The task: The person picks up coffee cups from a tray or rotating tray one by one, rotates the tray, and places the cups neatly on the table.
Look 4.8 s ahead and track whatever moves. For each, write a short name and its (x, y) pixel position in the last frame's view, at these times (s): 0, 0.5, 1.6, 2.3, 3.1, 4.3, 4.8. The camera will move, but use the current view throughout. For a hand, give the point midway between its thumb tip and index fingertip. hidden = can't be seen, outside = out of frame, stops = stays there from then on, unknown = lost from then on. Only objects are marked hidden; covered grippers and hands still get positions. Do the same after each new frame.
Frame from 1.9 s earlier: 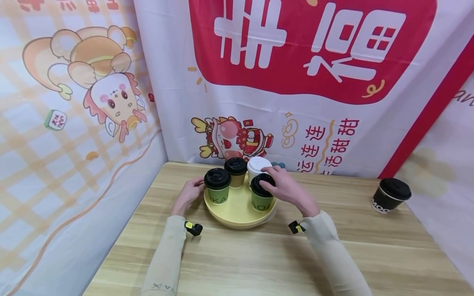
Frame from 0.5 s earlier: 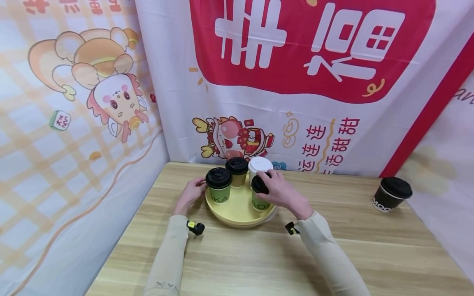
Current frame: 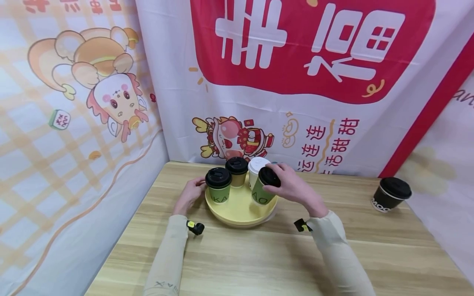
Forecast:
green paper cup with black lid: (265, 186) (281, 180) (329, 177) (344, 183) (354, 191) (356, 194) (359, 192)
right hand: (261, 176) (284, 169) (334, 164) (343, 171) (350, 178) (353, 177) (339, 165)

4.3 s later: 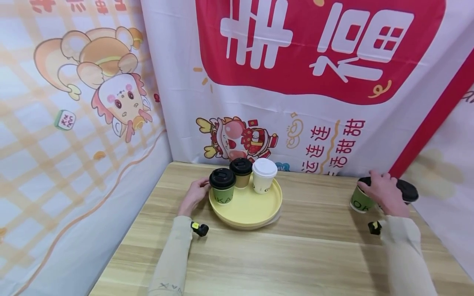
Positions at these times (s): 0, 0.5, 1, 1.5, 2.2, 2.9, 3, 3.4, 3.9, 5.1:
left hand: (209, 181) (209, 181) (210, 181) (210, 181) (210, 181) (210, 181) (210, 181) (210, 181) (210, 181) (208, 194)
right hand: (359, 178) (344, 166) (326, 169) (309, 175) (291, 181) (277, 189) stops

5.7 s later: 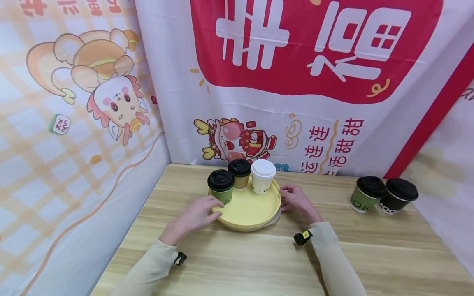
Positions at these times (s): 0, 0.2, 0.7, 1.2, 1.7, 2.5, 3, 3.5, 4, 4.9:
left hand: (219, 210) (223, 213) (229, 220) (229, 224) (225, 222) (224, 220) (240, 223) (238, 225) stops

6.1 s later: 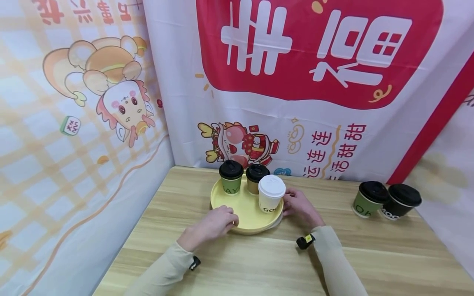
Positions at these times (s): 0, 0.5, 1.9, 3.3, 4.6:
left hand: (232, 225) (234, 221) (238, 227) (215, 176) (213, 184)

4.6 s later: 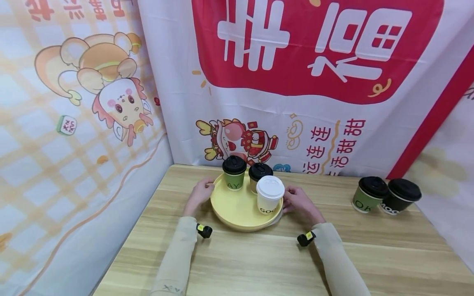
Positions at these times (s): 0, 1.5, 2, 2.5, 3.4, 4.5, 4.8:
white paper cup with white lid: (269, 195) (269, 195) (269, 195) (268, 195) (267, 196) (274, 190) (282, 185)
right hand: (277, 193) (288, 179) (279, 175) (264, 180) (259, 189) (272, 179) (285, 174)

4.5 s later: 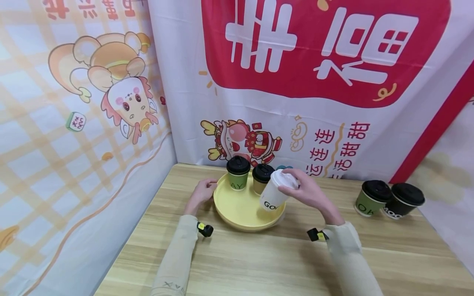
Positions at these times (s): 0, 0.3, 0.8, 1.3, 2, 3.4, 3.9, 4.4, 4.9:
white paper cup with white lid: (277, 191) (286, 186) (302, 185) (317, 189) (335, 193) (341, 195) (341, 196) (341, 196) (339, 199)
right hand: (277, 180) (289, 175) (307, 173) (322, 179) (335, 181) (337, 184) (337, 185) (339, 183) (337, 173)

